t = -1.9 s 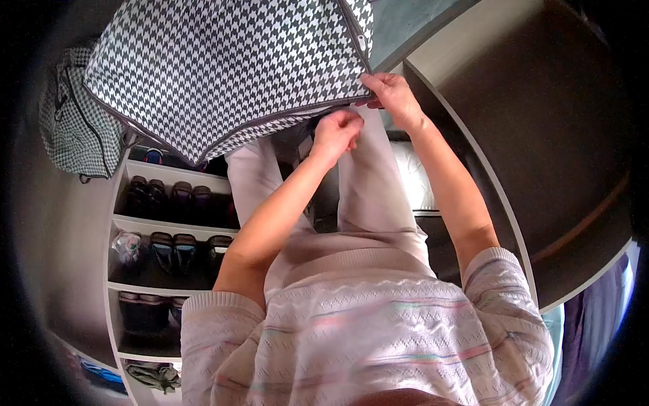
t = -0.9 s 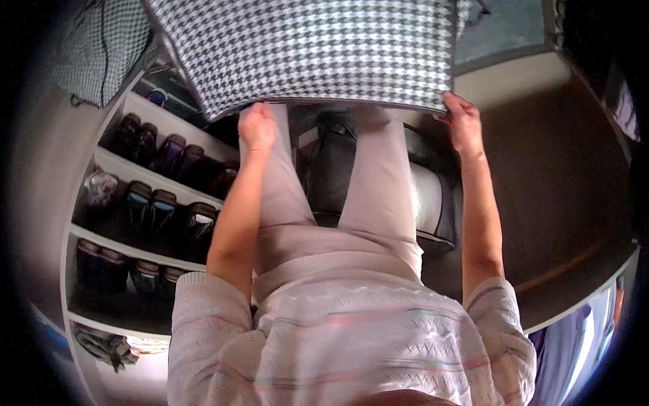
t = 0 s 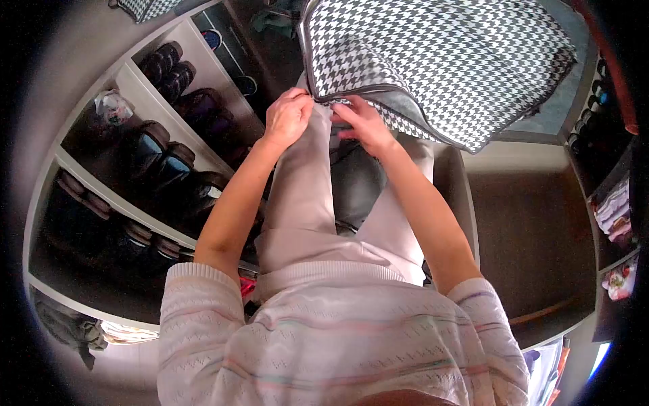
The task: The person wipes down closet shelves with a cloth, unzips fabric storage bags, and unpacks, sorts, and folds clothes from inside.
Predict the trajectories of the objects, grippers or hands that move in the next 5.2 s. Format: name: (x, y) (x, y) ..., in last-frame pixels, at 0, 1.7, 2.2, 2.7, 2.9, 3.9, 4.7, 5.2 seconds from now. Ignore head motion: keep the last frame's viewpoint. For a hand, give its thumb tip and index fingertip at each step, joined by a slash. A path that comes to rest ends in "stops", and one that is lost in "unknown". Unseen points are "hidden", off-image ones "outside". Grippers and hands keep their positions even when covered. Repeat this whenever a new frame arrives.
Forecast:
houndstooth storage bag: (431, 66) (424, 80) (422, 94) (425, 94) (426, 95) (443, 59) stops
blue denim shorts: hidden (435, 66) (435, 66) (435, 66) (435, 66) (433, 49) (437, 37) (440, 42)
stack of black floral and peach clothes: hidden (355, 59) (366, 65) (369, 66) (370, 66) (395, 64) stops
left hand: (309, 103)/(309, 102) outside (342, 80)/(347, 70) unknown

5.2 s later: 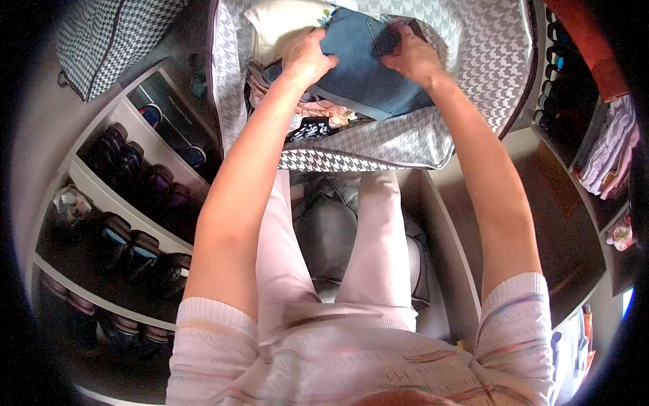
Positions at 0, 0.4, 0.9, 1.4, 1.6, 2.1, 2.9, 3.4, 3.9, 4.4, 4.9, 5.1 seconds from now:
houndstooth storage bag: (370, 86) (370, 86) (370, 86) (370, 86) (370, 86) (403, 108) (370, 104) (370, 104) (370, 104) (370, 104) (391, 98) (390, 98)
blue denim shorts: (365, 66) (352, 100) (344, 130) (341, 107) (356, 85) (373, 75) (392, 80) (412, 76) (347, 77) stops
left hand: (334, 59)/(324, 37) (317, 119)/(316, 102) (300, 151)/(307, 137) (305, 127)/(306, 110) (314, 95)/(310, 81) (311, 77)/(301, 62) (358, 91)/(369, 86) (334, 95)/(314, 80) (265, 97)/(293, 91) (352, 101)/(349, 103) (399, 158)/(394, 141) (413, 167)/(416, 142)
right hand: (389, 58)/(395, 28) (392, 115)/(379, 84) (389, 156)/(366, 135) (397, 126)/(378, 105) (403, 100)/(399, 77) (474, 81)/(478, 68) (429, 115)/(438, 92) (475, 77)/(481, 57) (410, 110)/(416, 81) (446, 67)/(450, 51) (484, 41)/(489, 30) (479, 39)/(475, 12)

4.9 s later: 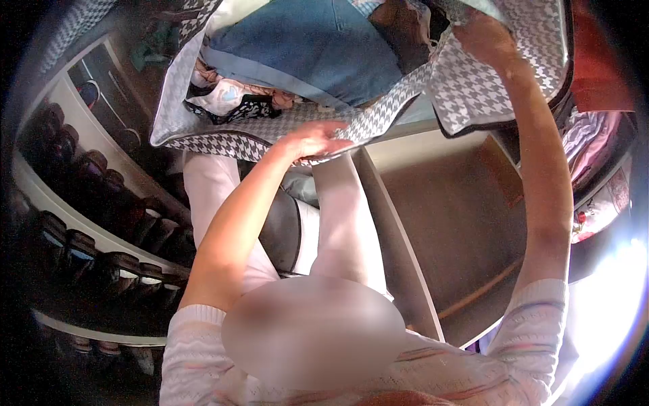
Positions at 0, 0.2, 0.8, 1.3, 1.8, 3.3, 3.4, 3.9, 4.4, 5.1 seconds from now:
houndstooth storage bag: (350, 81) (349, 81) (297, 50) stops
blue denim shorts: (304, 51) (304, 51) (295, 52) (270, 75) (281, 57) (268, 50) (265, 49) (223, 57) stops
cream embroidered garment: (235, 12) (235, 12) (235, 12) (235, 12) (235, 12) outside outside (222, 2) (237, 9) (224, 19)
left hand: (350, 146)/(345, 126) (366, 157)/(371, 130) (267, 92)/(266, 83) (286, 103)/(285, 95) (286, 101)/(285, 100) (281, 89)/(280, 85) (280, 89)/(280, 84) (224, 41)/(244, 33) stops
right hand: (463, 37)/(470, 27) (459, 34)/(461, 7) outside (322, 100)/(303, 69) (329, 45)/(326, 13) outside outside (246, 39)/(239, 17) outside (283, 32)/(258, 5)

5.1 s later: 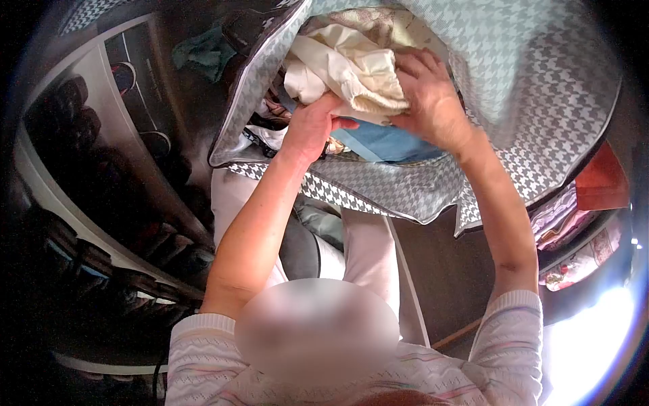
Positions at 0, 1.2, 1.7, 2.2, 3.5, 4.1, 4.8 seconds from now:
houndstooth storage bag: (401, 117) (401, 117) (401, 117) (401, 117) (405, 132) (410, 143) (404, 144)
cream embroidered garment: (347, 69) (353, 91) (361, 87) (360, 90) (385, 71) stops
left hand: (337, 91)/(353, 89) (352, 105)/(361, 105) (353, 102)/(363, 101) (351, 105)/(361, 102) (371, 105)/(378, 79) (376, 100)/(385, 80) (379, 103)/(387, 83)
right hand: (398, 108)/(389, 75) (383, 102)/(381, 82) (456, 12)/outside (401, 92)/(399, 69) (480, 103)/(482, 80) (455, 142)/(461, 118) (487, 101)/(493, 99)

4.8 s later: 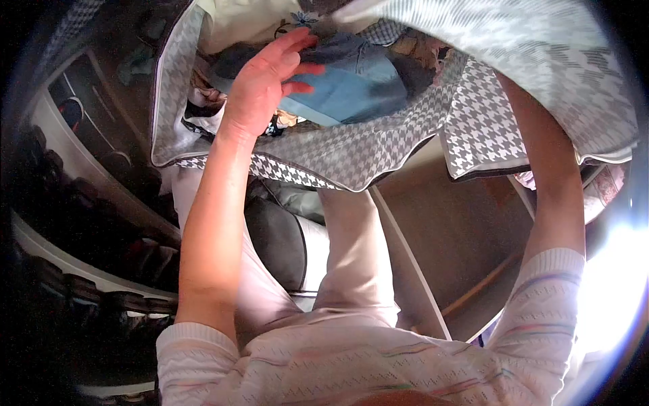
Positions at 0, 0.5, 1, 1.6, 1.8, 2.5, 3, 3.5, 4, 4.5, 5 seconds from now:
houndstooth storage bag: (365, 101) (348, 103) stops
blue denim shorts: (345, 83) (345, 83) (345, 83) (345, 83) (345, 83) (345, 83) (345, 83) (345, 83) (336, 51) (332, 58) (334, 61)
stack of black floral and peach clothes: (208, 112) (247, 125) (245, 118) (241, 122) (226, 128) (244, 110) (238, 105) (228, 103) (246, 103) (246, 106) (250, 118)
left hand: (290, 54)/(305, 33) (230, 124)/(232, 109) (225, 147)/(227, 138) (220, 103)/(218, 97) (214, 105)/(216, 102) (213, 129)/(219, 118) (222, 136)/(229, 127) (204, 112)/(195, 102) (221, 67)/(210, 76) (217, 104)/(213, 105) (217, 133)/(216, 127)
right hand: (450, 37)/(457, 35) (407, 84)/(409, 74) (357, 73)/(355, 70) (305, 80)/(304, 79) (258, 130)/(253, 110) (264, 165)/(262, 156) (255, 144)/(249, 126) (260, 117)/(256, 101) (276, 83)/(265, 67) (271, 94)/(258, 74) (254, 69)/(253, 60)

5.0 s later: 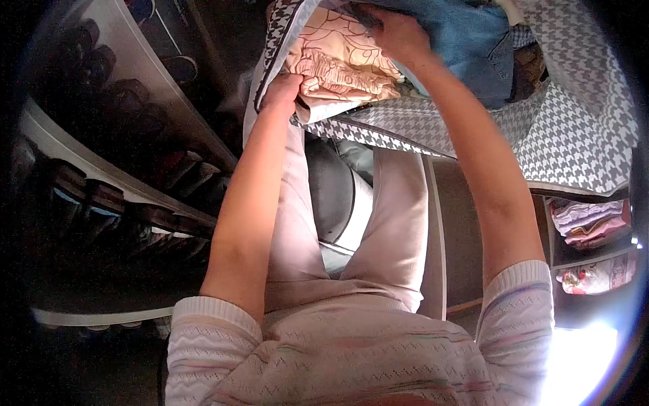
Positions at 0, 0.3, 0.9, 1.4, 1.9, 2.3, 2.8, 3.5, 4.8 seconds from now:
houndstooth storage bag: (431, 86) (431, 86) (431, 86) (431, 86) (431, 86) (431, 86) (431, 86) (432, 31) (450, 39)
blue denim shorts: (461, 51) (466, 48) (474, 36) (474, 36) hidden hidden hidden hidden hidden
stack of black floral and peach clothes: (340, 69) (343, 67) (347, 28) (414, 41) (456, 35) (484, 45) (490, 30) (489, 21) (498, 25)
left hand: (301, 73)/(299, 67) (305, 79)/(289, 66) (330, 31)/(330, 38) (304, 37)/(313, 35) (375, 19)/(370, 12) (409, 16)/(414, 16) (388, 45)/(375, 25) unknown
right hand: (366, 22)/(364, 12) (370, 31)/(372, 9) (357, 75)/(356, 40) (490, 33)/(483, 12) (528, 21)/(526, 5) (540, 22)/(540, 10) (567, 35)/(579, 31) (512, 23)/(524, 9) (522, 30)/(531, 16)

